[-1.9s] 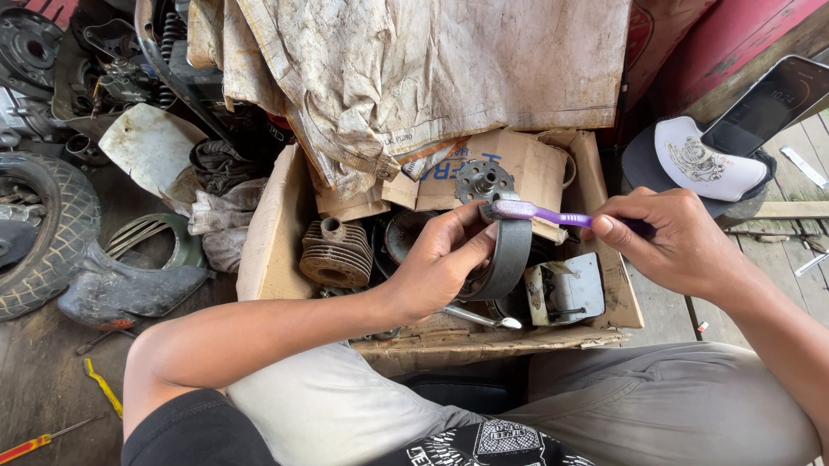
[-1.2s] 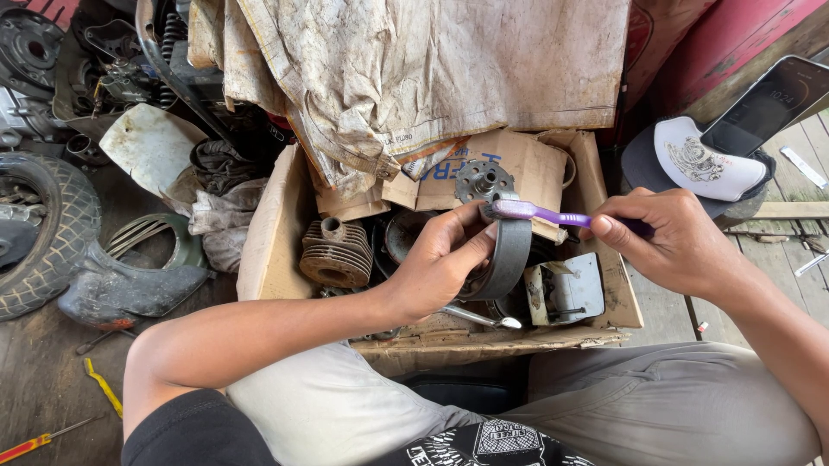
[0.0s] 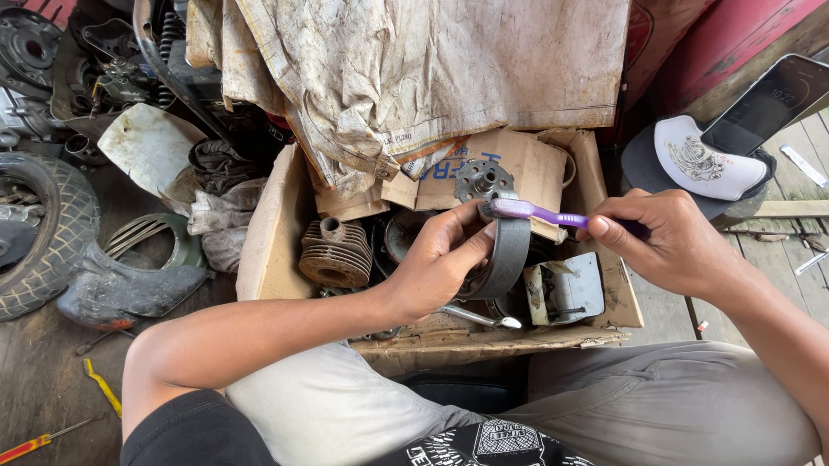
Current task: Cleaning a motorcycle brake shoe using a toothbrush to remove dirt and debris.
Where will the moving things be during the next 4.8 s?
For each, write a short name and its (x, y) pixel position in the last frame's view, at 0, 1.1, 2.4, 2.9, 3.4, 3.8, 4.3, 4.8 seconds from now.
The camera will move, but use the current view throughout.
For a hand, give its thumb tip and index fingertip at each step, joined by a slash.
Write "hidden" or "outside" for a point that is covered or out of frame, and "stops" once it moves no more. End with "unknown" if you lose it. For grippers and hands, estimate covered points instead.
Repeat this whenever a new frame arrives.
curved metal brake shoe: (508, 252) (503, 250) (503, 250) (505, 250) (501, 247) (489, 230) (478, 234) (478, 230)
purple toothbrush: (571, 220) (575, 215) (577, 211) (579, 195) (588, 211) (578, 224) (568, 211) (536, 270)
left hand: (495, 231)/(517, 220) (491, 226)/(512, 222) (493, 226)/(512, 226) (494, 226)/(512, 228) (489, 221)/(501, 229) (474, 205)/(495, 203) (465, 195)/(487, 192) (462, 195)/(487, 196)
right hand: (595, 226)/(590, 230) (599, 220)/(597, 222) (602, 217)/(600, 221) (605, 204)/(605, 208) (610, 217)/(608, 224) (603, 227)/(593, 226) (594, 217)/(592, 212) (559, 274)/(559, 254)

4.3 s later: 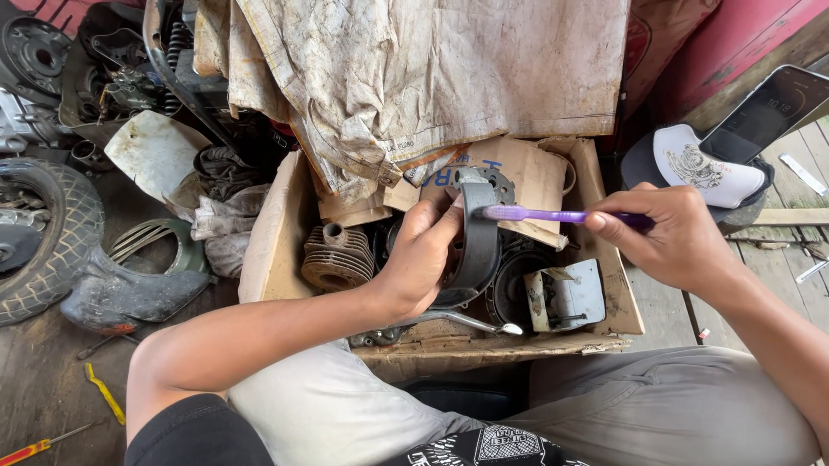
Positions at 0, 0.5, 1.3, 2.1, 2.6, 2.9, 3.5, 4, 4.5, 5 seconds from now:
curved metal brake shoe: (478, 238) (478, 234) (475, 233) (511, 259) (512, 252) (505, 245) (502, 243) stops
purple toothbrush: (567, 216) (535, 274) (545, 267) (594, 231) (600, 199) (581, 198) (569, 205) (567, 211) (562, 223) (573, 232)
left hand: (465, 200)/(487, 197) (463, 200)/(488, 201) (459, 202)/(479, 201) (504, 241)/(498, 253) (497, 240)/(508, 236) (493, 230)/(501, 234) (488, 220)/(495, 234) (486, 220)/(504, 221) (483, 222)/(500, 216) (491, 235)/(501, 226)
right hand: (593, 223)/(591, 218) (558, 279)/(558, 259) (574, 265)/(580, 252) (611, 231)/(621, 230) (629, 204)/(619, 222) (608, 207)/(606, 218) (591, 214)/(586, 235) (591, 217)/(587, 233) (578, 229)/(579, 252) (588, 233)/(586, 252)

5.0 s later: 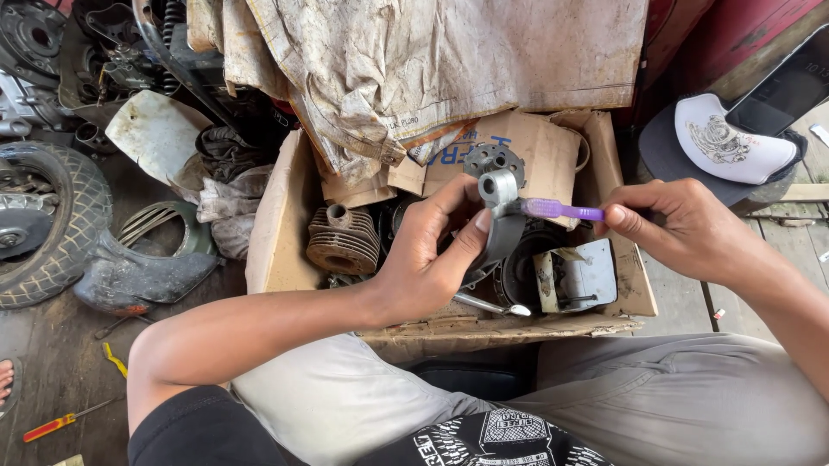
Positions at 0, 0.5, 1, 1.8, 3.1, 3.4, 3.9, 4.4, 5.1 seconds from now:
curved metal brake shoe: (503, 230) (504, 229) (493, 204) (493, 208) (493, 209) (494, 204) stops
purple toothbrush: (587, 214) (584, 218) (598, 201) (594, 202) (590, 211) (581, 220) (583, 195) (585, 194) (588, 210)
left hand: (495, 219)/(507, 209) (500, 220)/(502, 212) (488, 204)/(483, 186) (491, 204)/(485, 192) (492, 204)/(485, 191) (486, 205)/(484, 191) (488, 200)/(484, 188) stops
right hand: (603, 215)/(600, 235) (604, 220)/(596, 242) (632, 209)/(630, 229) (629, 209)/(631, 222) (620, 216)/(618, 232) (614, 227)/(612, 236) (616, 205)/(614, 236) (619, 205)/(618, 235) (621, 215)/(618, 236)

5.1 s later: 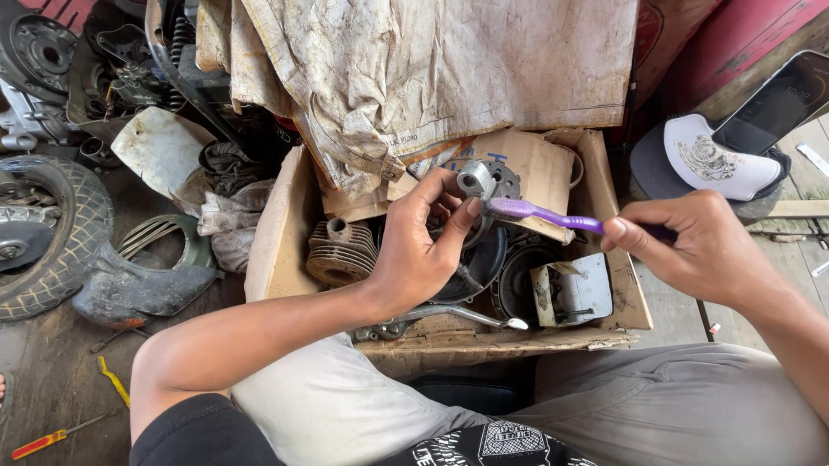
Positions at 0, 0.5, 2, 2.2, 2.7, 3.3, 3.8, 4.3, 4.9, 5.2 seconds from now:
curved metal brake shoe: (484, 215) (484, 213) (498, 218) (492, 220) (492, 224) (494, 224) (496, 222) (495, 223) (500, 229) (500, 228)
purple toothbrush: (580, 223) (576, 215) (589, 194) (595, 202) (594, 212) (581, 214) (583, 220) (583, 219) (596, 229) (595, 241)
left hand: (487, 209)/(479, 202) (482, 206)/(479, 201) (487, 214)/(489, 207) (485, 211)/(486, 204) (490, 213)/(485, 213) (486, 213)/(485, 212) (487, 220)/(488, 214) (487, 219)/(486, 214) (495, 229)/(493, 214) (493, 228)/(490, 211)
right hand: (611, 228)/(609, 248) (609, 224)/(604, 248) (625, 206)/(619, 230) (624, 213)/(616, 232) (622, 220)/(615, 243) (611, 225)/(606, 248) (611, 231)/(607, 251) (614, 229)/(610, 249) (629, 236)/(626, 254) (624, 244)/(620, 255)

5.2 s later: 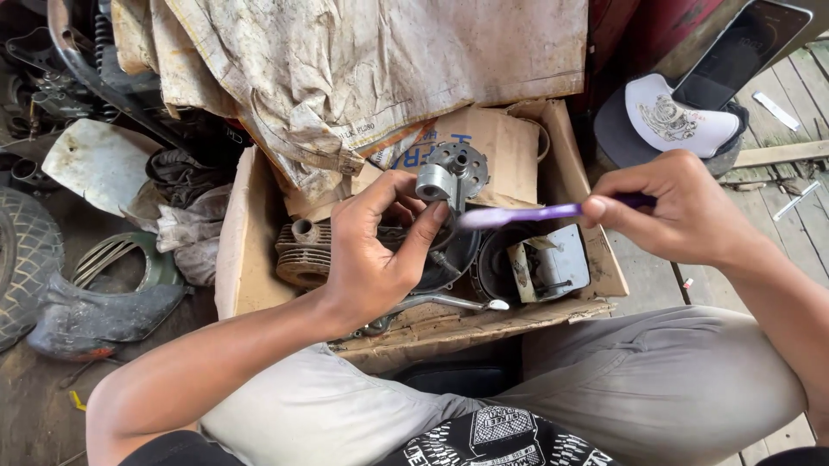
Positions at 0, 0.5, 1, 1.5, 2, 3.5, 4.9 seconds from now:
curved metal brake shoe: (451, 214) (470, 250) (484, 268) (488, 267) (447, 196) (446, 209) (451, 221)
purple toothbrush: (557, 211) (543, 208) (556, 211) (548, 248) (542, 194) (558, 201) (576, 193)
left hand: (444, 214)/(438, 196) (464, 242)/(468, 232) (477, 267)/(479, 254) (475, 272)/(471, 245) (450, 212)/(439, 191) (443, 215)/(446, 194) (451, 233)/(444, 216)
right hand: (586, 212)/(584, 223) (563, 203)/(564, 202) (569, 200)/(568, 191) (574, 227)/(577, 220) (571, 188)/(579, 206) (584, 198)/(598, 212) (597, 188)/(623, 184)

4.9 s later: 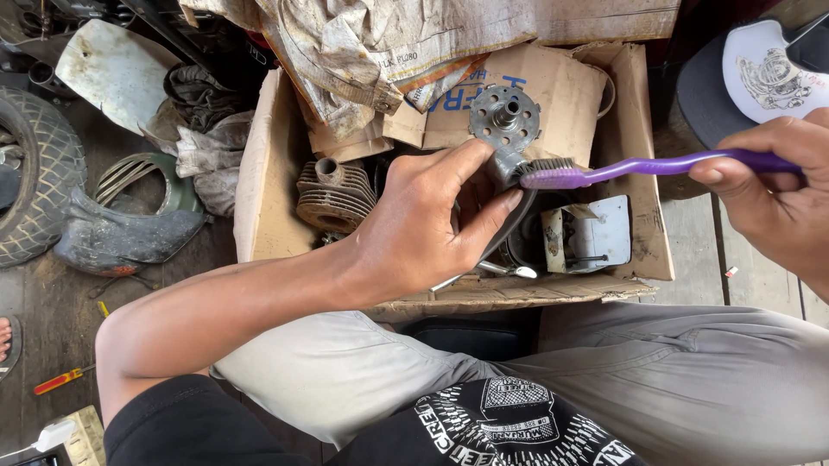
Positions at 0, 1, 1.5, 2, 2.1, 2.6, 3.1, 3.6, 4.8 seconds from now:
curved metal brake shoe: (512, 188) (531, 233) (528, 232) (517, 217) (517, 218) (490, 225) (491, 224) (497, 223) (495, 230)
purple toothbrush: (657, 166) (615, 190) (617, 172) (636, 147) (618, 167) (617, 156) (611, 160) (609, 151) (589, 224)
left hand: (509, 201)/(504, 181) (519, 251)/(522, 230) (515, 248)/(522, 231) (506, 229)/(518, 204) (508, 230)/(523, 203) (507, 193)/(500, 187) (497, 195)/(493, 187) (503, 190)/(485, 179) (527, 191)/(536, 174)
right hand: (689, 163)/(722, 161) (641, 182)/(651, 198) (641, 163)/(655, 160) (659, 142)/(672, 159) (647, 165)/(652, 171) (645, 152)/(660, 154) (650, 160)/(662, 157) (648, 150)/(657, 157) (611, 217)/(621, 207)

